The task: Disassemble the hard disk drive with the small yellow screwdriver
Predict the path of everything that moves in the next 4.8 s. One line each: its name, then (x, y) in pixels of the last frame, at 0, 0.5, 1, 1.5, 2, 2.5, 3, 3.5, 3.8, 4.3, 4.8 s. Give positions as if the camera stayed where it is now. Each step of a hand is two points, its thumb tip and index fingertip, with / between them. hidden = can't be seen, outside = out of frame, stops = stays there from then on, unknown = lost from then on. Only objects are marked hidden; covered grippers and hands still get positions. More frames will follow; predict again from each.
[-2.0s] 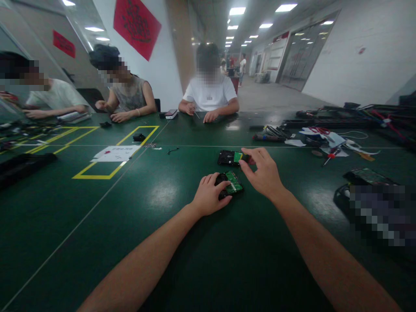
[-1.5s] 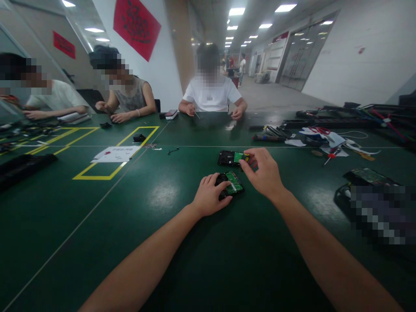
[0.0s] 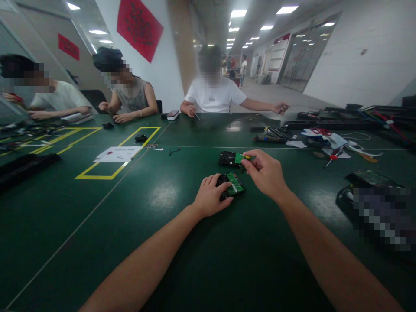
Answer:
small yellow and black screwdriver: (248, 159) (245, 163) (248, 161) (246, 164) (248, 163) (245, 168) (243, 169) (243, 171) stops
right hand: (243, 161)/(244, 156) (246, 157)/(241, 155) (241, 161)/(241, 161) (240, 168)/(240, 160) (240, 163)/(240, 157) (243, 157)/(237, 160) (242, 159)/(239, 163) (244, 159)/(243, 165) (245, 160)/(240, 162) (245, 160)/(241, 160) (245, 161)/(244, 164)

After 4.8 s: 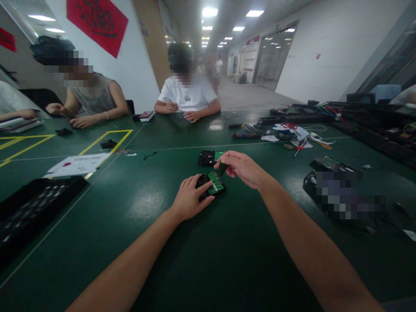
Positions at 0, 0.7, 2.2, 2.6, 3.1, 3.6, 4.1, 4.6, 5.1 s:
small yellow and black screwdriver: (221, 169) (223, 164) (221, 161) (222, 163) (223, 161) (221, 164) stops
right hand: (220, 158)/(219, 162) (222, 153)/(220, 156) (220, 158)/(219, 155) (221, 155)/(217, 152) (223, 153)/(221, 155) (219, 156)/(221, 160) (217, 158)/(218, 163) (220, 154)/(215, 159) (217, 155)/(217, 162)

